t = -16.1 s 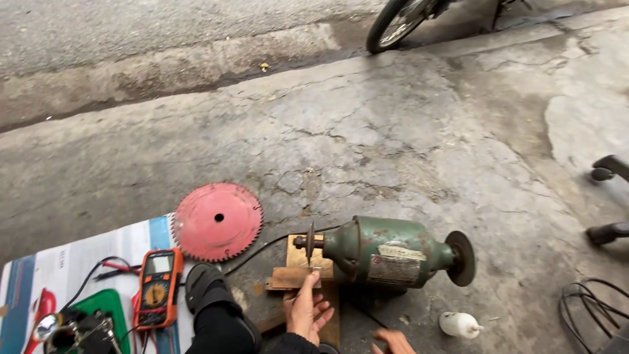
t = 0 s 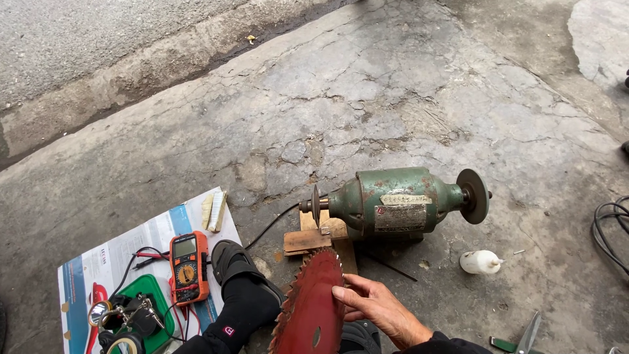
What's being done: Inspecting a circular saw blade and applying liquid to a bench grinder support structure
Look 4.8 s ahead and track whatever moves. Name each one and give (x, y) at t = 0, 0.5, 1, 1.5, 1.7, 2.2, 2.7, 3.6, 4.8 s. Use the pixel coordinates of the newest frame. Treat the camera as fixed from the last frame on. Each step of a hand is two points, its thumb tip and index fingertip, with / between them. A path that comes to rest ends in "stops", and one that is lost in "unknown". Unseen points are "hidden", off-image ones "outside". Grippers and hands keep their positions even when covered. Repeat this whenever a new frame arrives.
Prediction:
red circular saw blade: (313, 313) (309, 314) (298, 312) (302, 306) (300, 302) (303, 294) (304, 290) stops
right hand: (335, 288)/(325, 280) (333, 288)/(325, 288) (342, 284)/(340, 290) (343, 279)/(362, 290) (340, 276)/(352, 285) (335, 266)/(337, 266) (335, 262)/(338, 260) (339, 262)/(346, 268) (343, 259)/(345, 260)

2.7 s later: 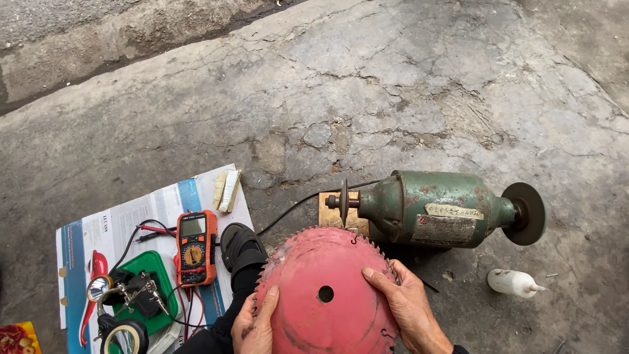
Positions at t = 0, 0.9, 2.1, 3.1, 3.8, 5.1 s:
left hand: (274, 286)/(273, 289) (272, 286)/(274, 286) (275, 285)/(271, 290) (273, 285)/(258, 293) (273, 284)/(266, 291) (272, 285)/(263, 289)

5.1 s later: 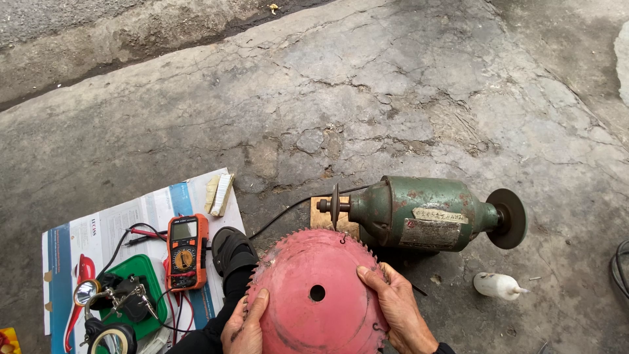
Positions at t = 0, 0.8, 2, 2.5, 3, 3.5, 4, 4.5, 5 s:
red circular saw blade: (316, 293) (317, 292) (309, 311) (310, 331) (308, 327) (322, 311) (322, 299) (320, 294) (319, 294)
right hand: (359, 268)/(363, 272) (359, 268)/(364, 273) (347, 302)/(339, 300) (343, 323)/(329, 316) (348, 322)/(340, 317) (364, 291)/(360, 282) (360, 277)/(360, 272) stops

